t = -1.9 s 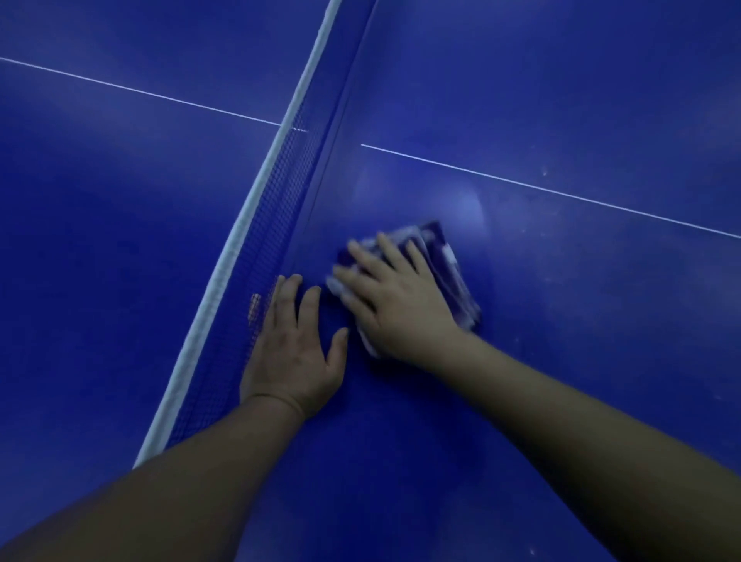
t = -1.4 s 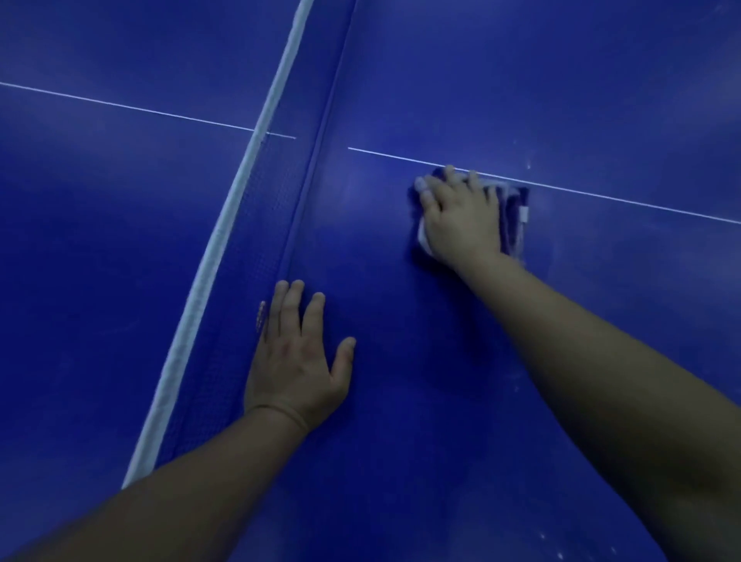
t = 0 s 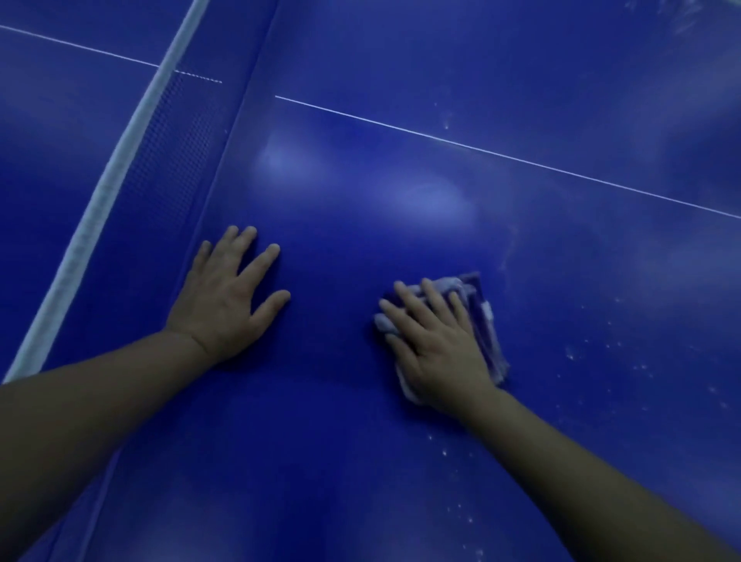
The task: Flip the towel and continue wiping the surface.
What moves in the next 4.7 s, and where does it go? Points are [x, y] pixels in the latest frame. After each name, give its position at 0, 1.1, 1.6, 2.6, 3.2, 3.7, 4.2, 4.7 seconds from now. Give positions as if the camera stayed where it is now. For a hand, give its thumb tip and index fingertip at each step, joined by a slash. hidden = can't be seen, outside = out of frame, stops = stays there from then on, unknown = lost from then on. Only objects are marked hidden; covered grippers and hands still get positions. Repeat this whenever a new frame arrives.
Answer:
purple and white towel: [443, 336] [388, 371] [376, 396] [424, 522] outside outside outside outside
left hand: [285, 289]/[267, 250] [301, 383]/[288, 334] [300, 393]/[288, 340] [262, 543]/[262, 473] outside/[230, 560] outside outside outside/[369, 519]
right hand: [389, 334]/[383, 306] [331, 378]/[327, 338] [319, 381]/[324, 339] [364, 486]/[368, 435] [337, 561]/[350, 502] outside outside outside

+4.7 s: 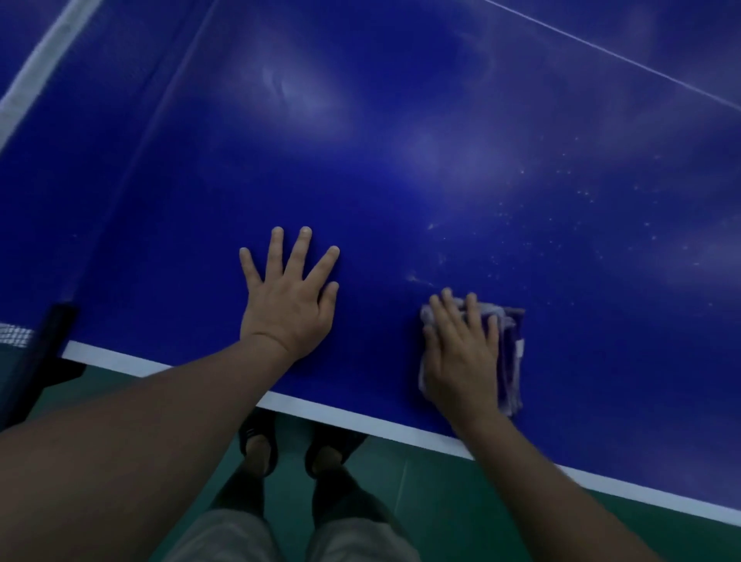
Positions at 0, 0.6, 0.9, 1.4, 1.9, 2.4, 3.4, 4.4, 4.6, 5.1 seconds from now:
purple and white towel: [471, 353] [489, 318] [438, 228] [471, 209] [497, 184] [503, 184] [477, 131] [487, 70] [512, 89] [508, 67]
left hand: [332, 281]/[329, 245] [334, 281]/[329, 242] [338, 269]/[336, 230] [354, 204]/[355, 169] [384, 140]/[385, 112] [414, 93]/[412, 69] [413, 91]/[411, 66] [412, 94]/[410, 72] [411, 93]/[409, 73] [411, 97]/[409, 79]
right hand: [428, 328]/[430, 301] [447, 288]/[448, 266] [398, 200]/[403, 175] [438, 173]/[445, 156] [467, 145]/[472, 136] [467, 153]/[479, 145] [447, 143]/[450, 134] [452, 66]/[459, 62] [489, 68]/[495, 75] [479, 50]/[489, 54]

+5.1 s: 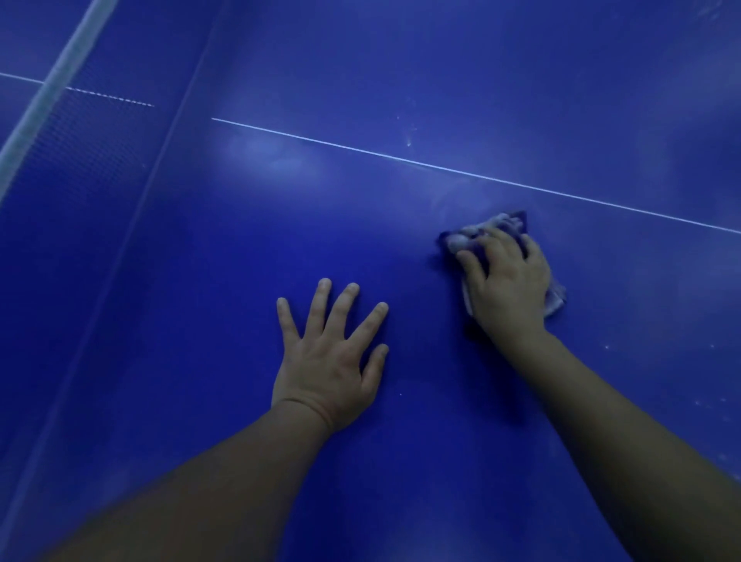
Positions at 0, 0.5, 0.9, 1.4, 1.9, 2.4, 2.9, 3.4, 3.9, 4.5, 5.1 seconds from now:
purple and white towel: [504, 268] [466, 245] [399, 194] [412, 192] [421, 247] [491, 270] [463, 341] [448, 441] [510, 331] [545, 249] [556, 233]
left hand: [382, 346]/[377, 304] [380, 345]/[376, 307] [379, 345]/[376, 306] [379, 344]/[376, 305] [379, 346]/[373, 307] [377, 343]/[373, 302] [369, 342]/[358, 303] [336, 372]/[337, 329] [397, 374]/[398, 336] [456, 356]/[438, 313] [458, 356]/[438, 317]
right hand: [463, 252]/[476, 242] [423, 233]/[436, 218] [351, 177]/[367, 161] [371, 154]/[385, 158] [371, 240]/[384, 230] [455, 235]/[473, 222] [416, 353]/[425, 337] [395, 448]/[408, 429] [473, 315]/[467, 296] [514, 231]/[505, 212] [523, 210]/[527, 201]

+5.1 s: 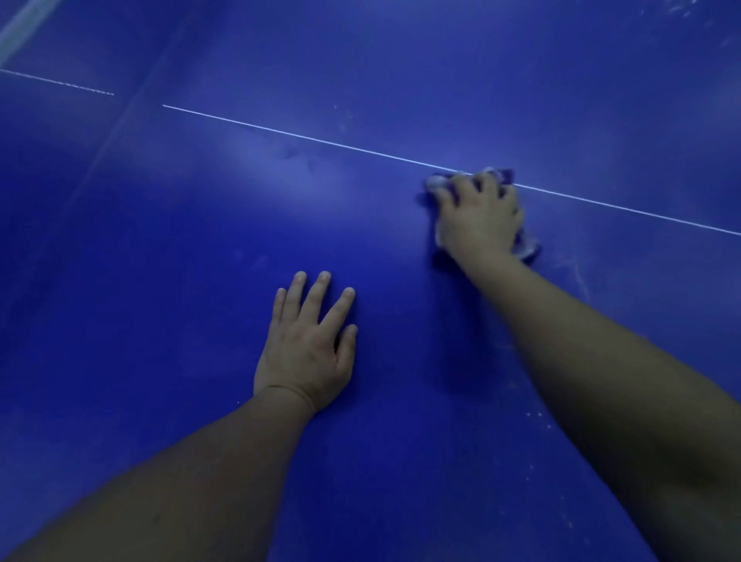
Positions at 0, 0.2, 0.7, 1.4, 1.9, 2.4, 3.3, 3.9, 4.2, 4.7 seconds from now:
purple and white towel: [480, 217] [533, 283] [546, 270] [496, 370] [487, 416] [496, 486] [482, 548] outside outside outside
left hand: [350, 325]/[345, 290] [349, 326]/[344, 291] [351, 328]/[343, 294] [355, 331]/[346, 296] [354, 329]/[348, 287] [355, 522]/[354, 474] [350, 558]/[354, 492] outside/[353, 495] [351, 561]/[355, 488] outside
right hand: [443, 191]/[455, 186] [493, 253]/[508, 244] [508, 238]/[524, 227] [451, 355]/[456, 341] [443, 403]/[452, 386] [447, 464]/[453, 442] [425, 556]/[426, 527] outside outside/[404, 532] outside

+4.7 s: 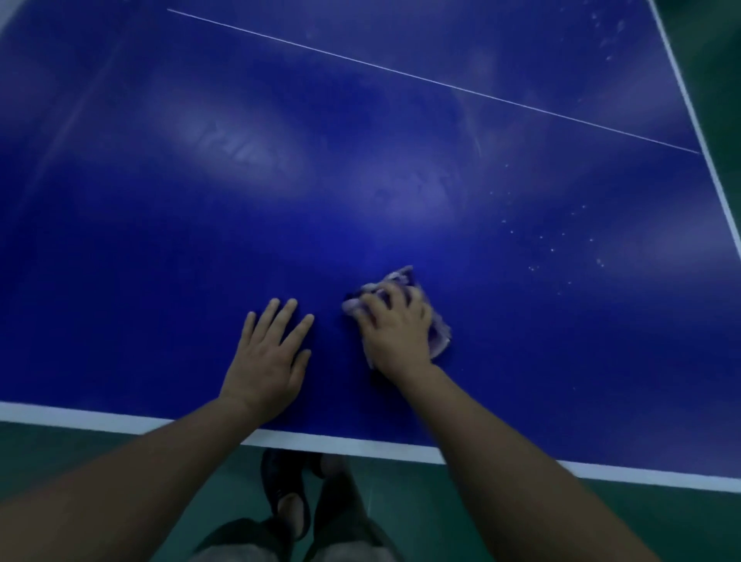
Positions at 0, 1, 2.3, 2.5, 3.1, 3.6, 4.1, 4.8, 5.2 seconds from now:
purple and white towel: [398, 317] [454, 374] [501, 375] [532, 304] [530, 236] [532, 207] [522, 175] [473, 133] [512, 146]
left hand: [306, 349]/[305, 317] [353, 378]/[349, 340] [410, 361]/[401, 333] [412, 349]/[404, 324] [422, 275]/[418, 255] [424, 213]/[423, 192] [428, 173]/[427, 155] [431, 155]/[426, 139] [433, 153]/[419, 140]
right hand: [360, 308]/[363, 299] [416, 355]/[418, 342] [473, 398]/[462, 378] [499, 291]/[498, 285] [504, 212]/[508, 210] [506, 184]/[510, 182] [502, 150]/[506, 149] [447, 118]/[450, 120] [495, 117]/[499, 117]

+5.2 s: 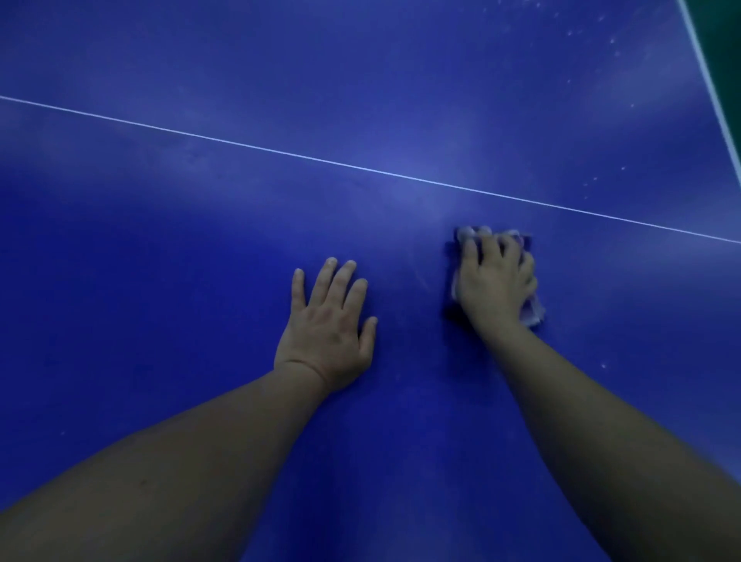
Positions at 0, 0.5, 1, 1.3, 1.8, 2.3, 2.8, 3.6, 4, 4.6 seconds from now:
purple and white towel: [498, 278] [483, 251] [473, 243] [431, 261] [437, 260] [522, 246] [539, 230] [581, 334] [544, 306] [593, 453]
left hand: [373, 317]/[358, 277] [372, 314]/[358, 277] [371, 315]/[358, 277] [371, 317]/[358, 280] [371, 319]/[359, 282] [395, 326]/[388, 288] [469, 364]/[454, 324] [470, 366]/[454, 327] [476, 370]/[453, 328] [484, 410]/[464, 363]
right hand: [472, 237]/[480, 228] [453, 221]/[459, 214] [449, 206]/[448, 208] [395, 252]/[392, 238] [401, 252]/[402, 233] [486, 229]/[488, 215] [508, 211]/[508, 192] [548, 341]/[525, 311] [514, 307]/[503, 278] [558, 477]/[531, 438]

